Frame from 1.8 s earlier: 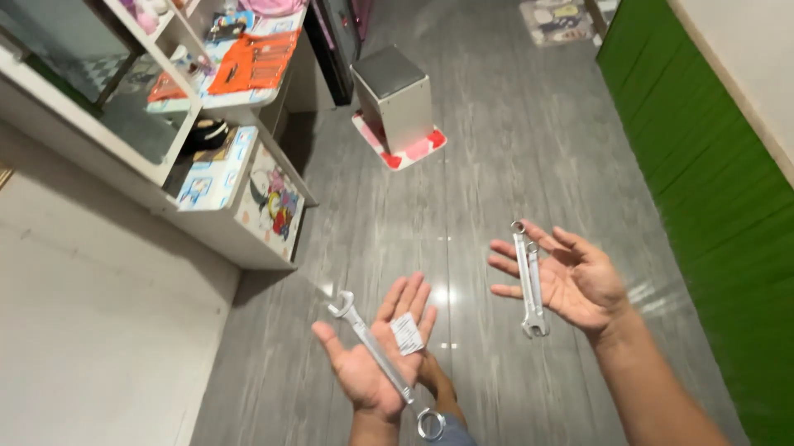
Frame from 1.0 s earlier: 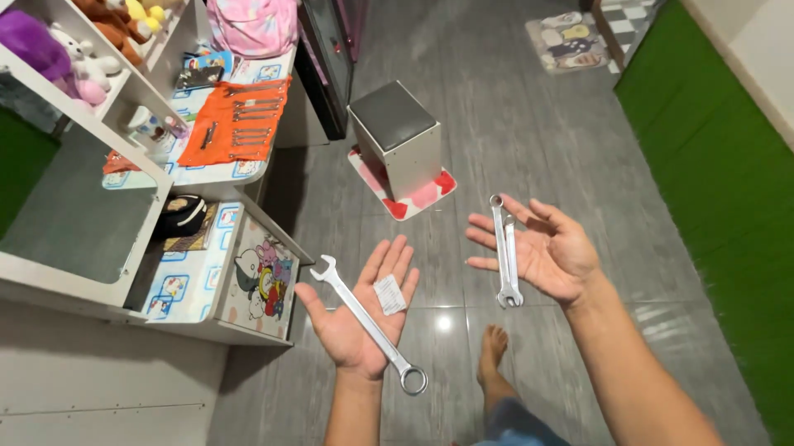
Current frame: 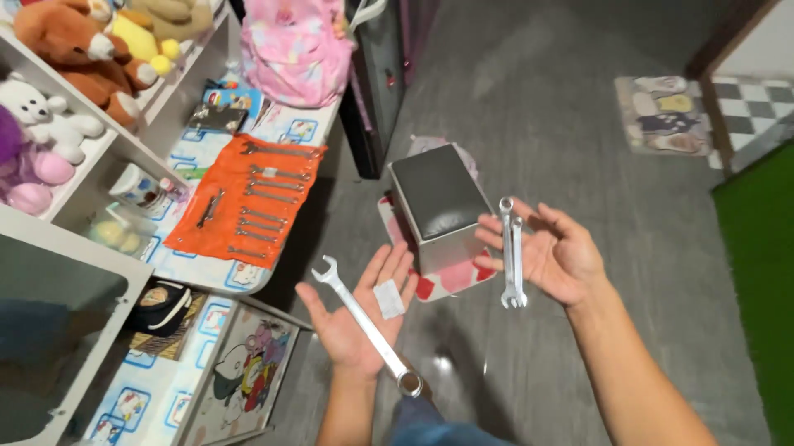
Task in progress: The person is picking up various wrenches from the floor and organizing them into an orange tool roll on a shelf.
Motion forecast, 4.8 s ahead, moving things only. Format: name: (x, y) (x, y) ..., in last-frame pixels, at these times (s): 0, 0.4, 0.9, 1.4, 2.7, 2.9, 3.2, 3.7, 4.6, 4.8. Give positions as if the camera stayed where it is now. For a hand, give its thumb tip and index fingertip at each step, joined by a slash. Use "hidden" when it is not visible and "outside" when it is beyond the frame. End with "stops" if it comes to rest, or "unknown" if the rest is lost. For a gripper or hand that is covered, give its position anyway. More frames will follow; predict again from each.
large silver combination wrench: (366, 325) (319, 210) (264, 176) (212, 206) (280, 155) (265, 127) (265, 131) (237, 152) (307, 146) (289, 151)
small white packet: (388, 299) (334, 190) (275, 159) (217, 188) (265, 149) (246, 122) (236, 104) (272, 160) hidden hidden
medium silver combination wrench: (509, 253) (420, 141) (337, 106) (264, 129) (263, 155) stops
small silver combination wrench: (519, 260) (432, 151) (348, 113) (276, 132) (273, 154) stops
left hand: (292, 285)/(390, 246) (255, 186)/(333, 152) (204, 167)/(265, 131) (143, 212)/(198, 173) (262, 192)/(229, 166) (242, 167)/(205, 135) (232, 144)/(196, 120) (246, 177)/(246, 170) (331, 160)/(331, 164) (317, 154)/(316, 159)
right hand: (543, 204)/(510, 201) (438, 98)/(416, 102) (342, 73)/(327, 78) (257, 105)/(242, 116) (241, 145)/(229, 146) (262, 119)/(270, 130) (301, 116)/(304, 125) (264, 114)/(262, 125) (278, 129)/(280, 137) (263, 139)/(260, 145)

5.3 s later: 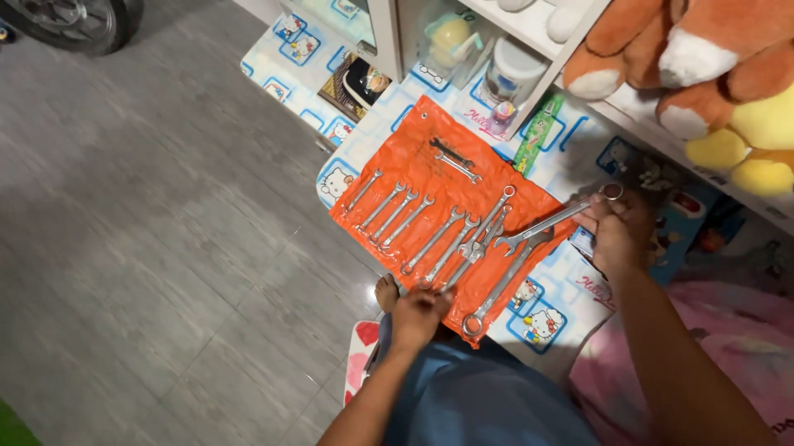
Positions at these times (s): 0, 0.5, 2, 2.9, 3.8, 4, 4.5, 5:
large silver combination wrench: (556, 218) (548, 219) (531, 223) (518, 239) (495, 263) (488, 270) (483, 280) (482, 283)
left hand: (448, 295)/(438, 305) (453, 331)/(446, 331) (448, 325)/(434, 327) (451, 326)/(440, 323) (451, 327)/(437, 323) (452, 326)/(440, 321) (451, 323)/(440, 322) (446, 317)/(440, 318)
right hand: (594, 196)/(601, 193) (581, 195)/(588, 192) (508, 248)/(515, 237) (546, 220)/(557, 205) (532, 228)/(525, 225) (528, 238)/(520, 234) (520, 253)/(514, 249) (508, 264)/(507, 250)

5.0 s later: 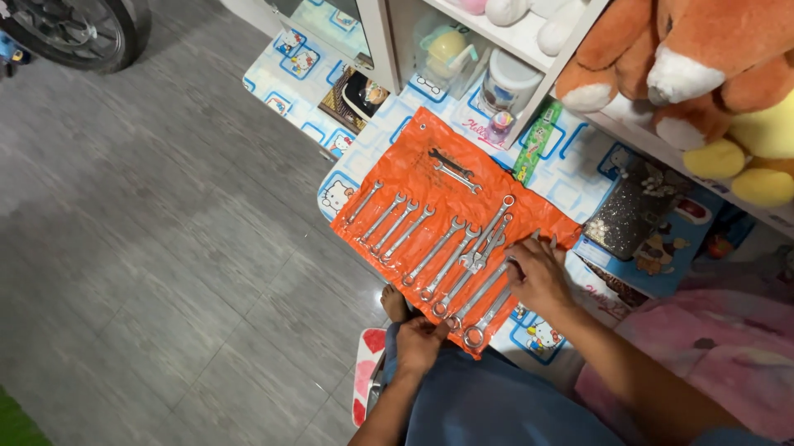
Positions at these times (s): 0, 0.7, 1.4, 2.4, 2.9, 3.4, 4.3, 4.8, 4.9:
small white packet: hidden (438, 274) (459, 317) (488, 330) (454, 295) (404, 280) (390, 203) (377, 184) (369, 184)
left hand: (450, 323)/(444, 324) (388, 248)/(440, 226) (454, 323)/(457, 322) (486, 334)/(482, 332) (450, 299)/(450, 296) (393, 283)/(395, 277) (358, 210)/(351, 187) (355, 205)/(356, 188) (351, 210)/(353, 192)
right hand: (510, 268)/(508, 255) (451, 291)/(453, 268) (470, 322)/(463, 314) (496, 334)/(490, 327) (459, 297)/(456, 294) (408, 277)/(404, 273) (398, 203)/(396, 199) (380, 182)/(380, 179) (371, 181)/(372, 178)

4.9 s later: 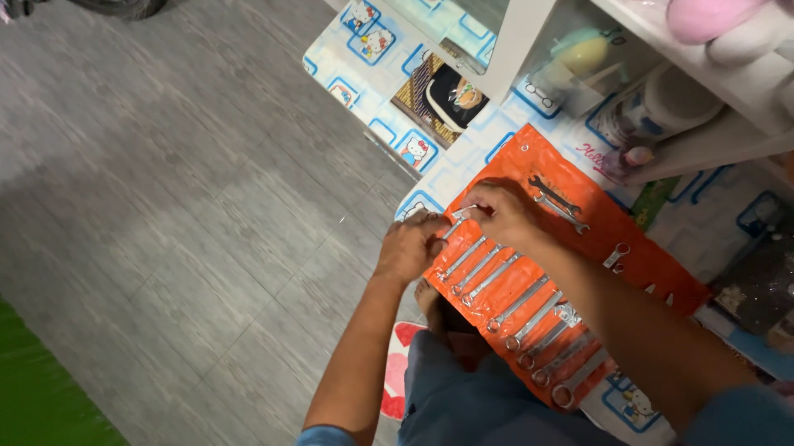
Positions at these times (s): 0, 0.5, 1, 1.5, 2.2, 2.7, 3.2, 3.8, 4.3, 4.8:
small white packet: (463, 214) (450, 222) (442, 214) (447, 216) (445, 219) (449, 221) (446, 219) (443, 221) (448, 220) (452, 231)
left hand: (441, 244)/(447, 225) (435, 231)/(431, 222) (435, 225)/(433, 218) (430, 223)/(429, 215) (431, 226)/(431, 220) (432, 225)/(432, 220) (428, 225)/(429, 217) (430, 222)/(431, 216) (429, 222)/(428, 210) (444, 248)/(446, 217)
right hand: (465, 210)/(466, 208) (458, 214)/(455, 215) (450, 213)/(452, 209) (466, 221)/(448, 215) (452, 214)/(449, 213) (450, 218)/(448, 215) (449, 219)/(444, 212) (459, 212)/(447, 208) (466, 206)/(462, 204) (548, 289)/(551, 274)

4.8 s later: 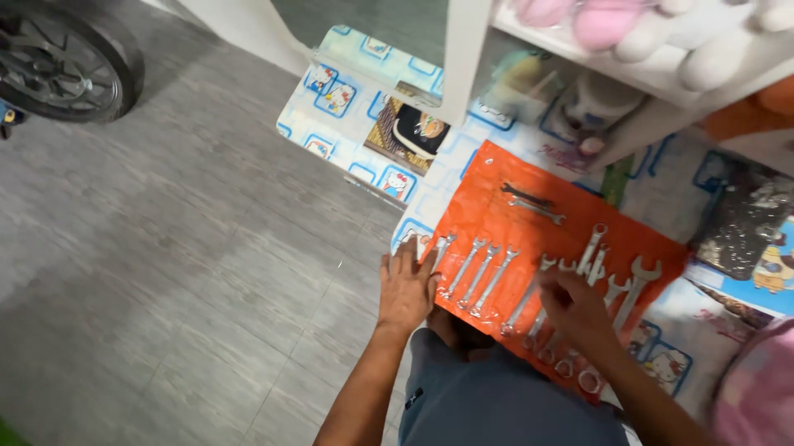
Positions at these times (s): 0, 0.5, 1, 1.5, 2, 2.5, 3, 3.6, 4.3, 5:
medium silver combination wrench: (588, 255) (588, 255) (588, 255) (588, 255) (588, 255) (588, 255) (588, 255) (573, 276) (587, 247) (644, 237)
left hand: (439, 277)/(434, 248) (422, 268)/(429, 237) (421, 249)/(433, 234) (429, 247)/(434, 243) (434, 249)/(429, 242) (445, 300)/(439, 280) (502, 366)/(496, 331) (485, 367)/(480, 339) (561, 281)/(556, 249) (625, 238)/(609, 222)
right hand: (543, 293)/(542, 278) (626, 335)/(621, 319) (604, 362)/(599, 351) (570, 365)/(569, 355) (581, 365)/(580, 353) (607, 330)/(606, 316) (602, 272)/(583, 247) (603, 269)/(572, 261) (583, 273)/(578, 257) (622, 269)/(612, 243)

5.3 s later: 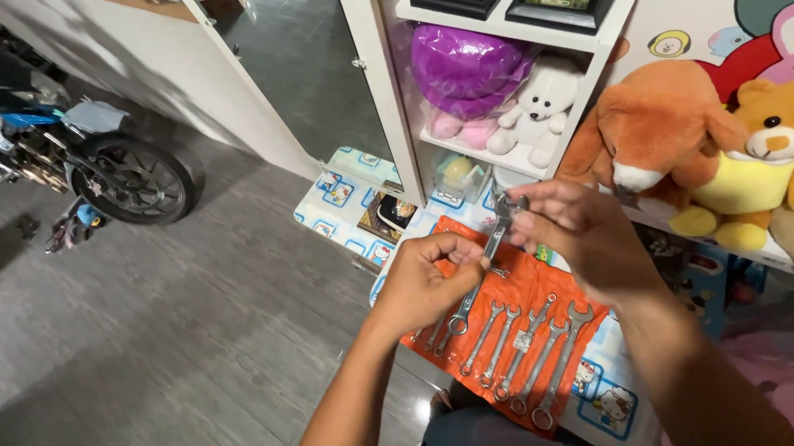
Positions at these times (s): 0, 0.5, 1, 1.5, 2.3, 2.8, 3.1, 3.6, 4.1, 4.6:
medium silver combination wrench: (486, 260) (480, 272) (481, 306) (514, 301) (501, 307) (482, 332) (475, 347) (471, 353) (467, 348) (467, 348)
small silver combination wrench: (537, 322) (537, 322) (537, 322) (537, 322) (537, 322) (537, 322) (537, 322) (537, 322) (540, 331) (544, 340)
left hand: (478, 262)/(480, 261) (473, 274)/(476, 275) (447, 346)/(449, 343) (449, 389)/(440, 392) (459, 388)/(453, 396) (455, 390)/(450, 399) (457, 389)/(456, 396) (455, 383)/(453, 397) (447, 378)/(443, 387) (448, 382)/(433, 393)
right hand: (519, 221)/(510, 203) (517, 220)/(512, 224) (522, 271)/(519, 271) (543, 280)/(544, 278) (521, 289)/(524, 285) (496, 305)/(503, 307) (496, 320)/(499, 319) (512, 343)/(491, 314) (525, 341)/(510, 305) (567, 327)/(557, 316)

